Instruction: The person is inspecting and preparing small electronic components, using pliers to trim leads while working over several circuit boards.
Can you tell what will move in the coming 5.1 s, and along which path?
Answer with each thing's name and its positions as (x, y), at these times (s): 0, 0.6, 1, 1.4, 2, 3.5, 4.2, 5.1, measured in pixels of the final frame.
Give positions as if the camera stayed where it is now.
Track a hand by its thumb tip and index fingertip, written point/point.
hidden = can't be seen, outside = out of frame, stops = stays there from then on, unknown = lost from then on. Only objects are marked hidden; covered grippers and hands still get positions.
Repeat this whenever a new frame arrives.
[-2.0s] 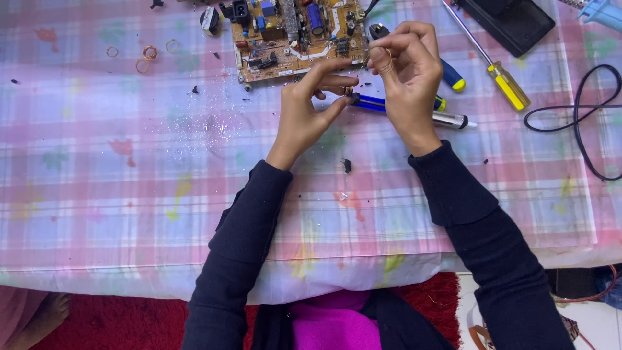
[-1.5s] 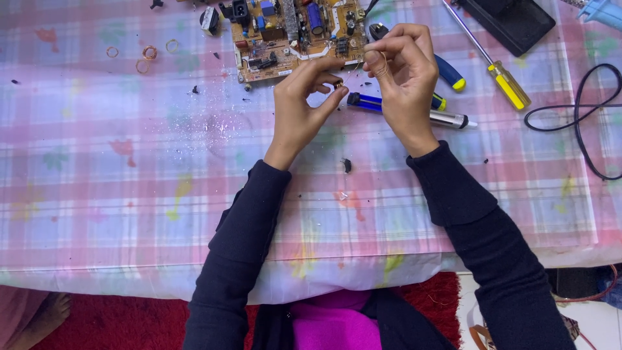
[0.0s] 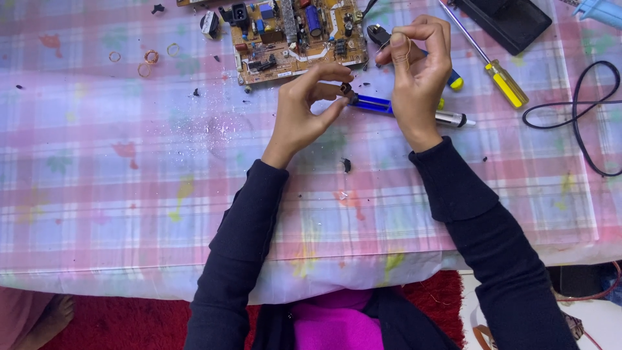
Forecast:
small black component with copper wire winding: (346, 88) (333, 79) (333, 84) (333, 81) (295, 58) (337, 80) stops
left hand: (349, 96)/(350, 75) (336, 82)/(331, 63) (329, 93)/(334, 67) (341, 88)/(334, 66) (304, 59)/(287, 42) (341, 88)/(332, 62) (346, 90)/(333, 61) (340, 89)/(338, 67)
right hand: (396, 33)/(396, 37) (389, 37)/(387, 40) (396, 34)/(394, 39) (402, 32)/(400, 34) (338, 122)/(327, 83) (352, 67)/(354, 71) stops

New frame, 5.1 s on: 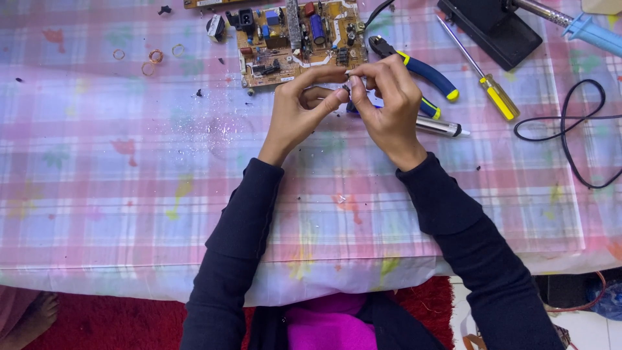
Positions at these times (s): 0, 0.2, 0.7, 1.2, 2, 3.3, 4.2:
small black component with copper wire winding: (346, 87) (345, 87) (347, 95) (349, 90) (345, 97) (332, 79) (348, 85)
left hand: (346, 93)/(344, 72) (346, 95)/(346, 85) (351, 102)/(350, 88) (351, 96)/(351, 78) (353, 104)/(350, 93) (336, 79)/(330, 73) (355, 91)/(345, 89)
right hand: (354, 75)/(356, 75) (354, 76)/(354, 77) (367, 64)/(365, 68) (367, 64)/(366, 67) (365, 69)/(364, 72) (350, 81)/(351, 75) (354, 76)/(356, 74)

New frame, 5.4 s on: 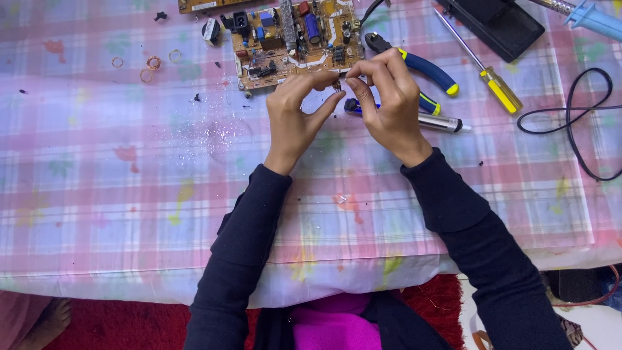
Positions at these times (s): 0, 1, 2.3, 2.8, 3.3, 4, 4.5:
small black component with copper wire winding: (337, 86) (336, 89) (340, 73) (333, 76) (332, 85) (318, 78) (329, 80)
left hand: (345, 92)/(336, 78) (344, 93)/(339, 86) (332, 79)/(330, 76) (332, 82)/(327, 77) (339, 92)/(322, 83) (329, 82)/(322, 73) (336, 89)/(332, 72)
right hand: (350, 74)/(354, 72) (360, 66)/(362, 67) (353, 73)/(353, 70) (345, 77)/(345, 77) (349, 75)/(350, 73) (342, 82)/(344, 82) (354, 71)/(357, 73)

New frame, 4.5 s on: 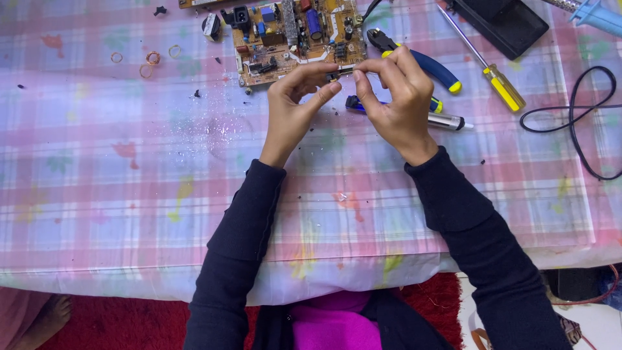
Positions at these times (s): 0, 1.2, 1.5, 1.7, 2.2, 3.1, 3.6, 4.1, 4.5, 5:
small black component with copper wire winding: (332, 77) (314, 66) (317, 75) (317, 77) (325, 76) (331, 80) (334, 74) (332, 72) (335, 79) (335, 85)
left hand: (339, 86)/(335, 68) (321, 74)/(307, 62) (330, 78)/(310, 59) (329, 78)/(316, 71) (331, 84)/(319, 76) (339, 86)/(327, 78) (335, 82)/(334, 75) (334, 83)/(327, 71) (338, 85)/(336, 76) (334, 87)/(336, 81)
right hand: (357, 68)/(361, 70) (356, 73)/(359, 74) (362, 68)/(364, 71) (363, 66)/(364, 67) (370, 62)/(370, 64) (390, 72)/(380, 64) (337, 89)/(342, 73) (355, 73)/(355, 75) (354, 73)/(353, 73) (350, 79)/(344, 77)

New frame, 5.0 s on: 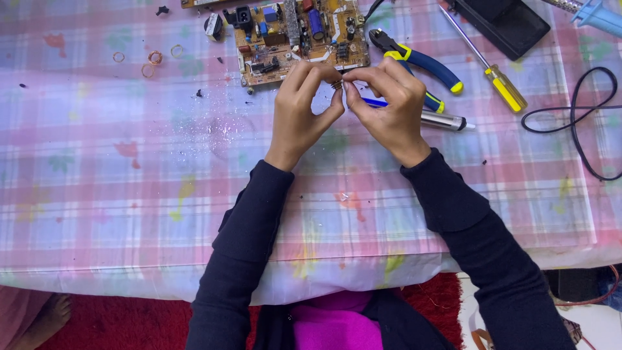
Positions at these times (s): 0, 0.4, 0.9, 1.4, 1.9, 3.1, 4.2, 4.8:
right hand: (352, 79)/(346, 77) (355, 74)/(351, 76) (356, 76)/(351, 77) (350, 80)/(352, 72) (352, 75)/(351, 73) (356, 71)/(354, 71) (353, 76)/(353, 77) (356, 80)/(360, 81)

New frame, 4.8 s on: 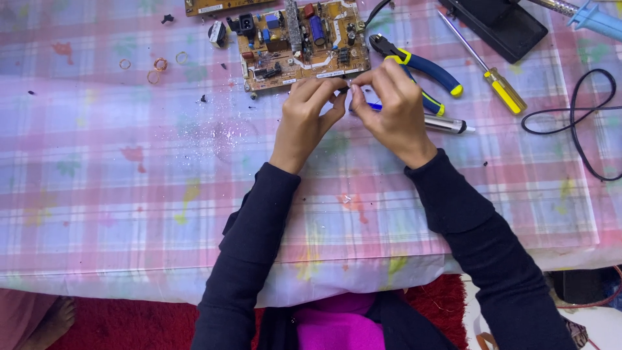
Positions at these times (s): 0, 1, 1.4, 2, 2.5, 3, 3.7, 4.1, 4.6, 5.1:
small black component with copper wire winding: (347, 86) (344, 85) (342, 85) (336, 83) (334, 80) (345, 81) (343, 88) (338, 83) (338, 89) (341, 92)
left hand: (342, 93)/(343, 88) (344, 93)/(345, 81) (343, 89)/(342, 79) (338, 86)/(336, 79) (335, 83)/(333, 76) (343, 87)/(339, 78) (346, 91)/(342, 84) (340, 85)/(339, 76) (340, 89)/(340, 82) (343, 89)/(339, 87)
right hand: (357, 84)/(361, 85) (357, 75)/(361, 77) (353, 77)/(355, 78) (343, 91)/(340, 93) (357, 77)/(351, 72) (360, 75)/(359, 78) (358, 81)/(357, 84) (365, 73)/(361, 75) (349, 90)/(345, 79) (347, 89)/(351, 90)

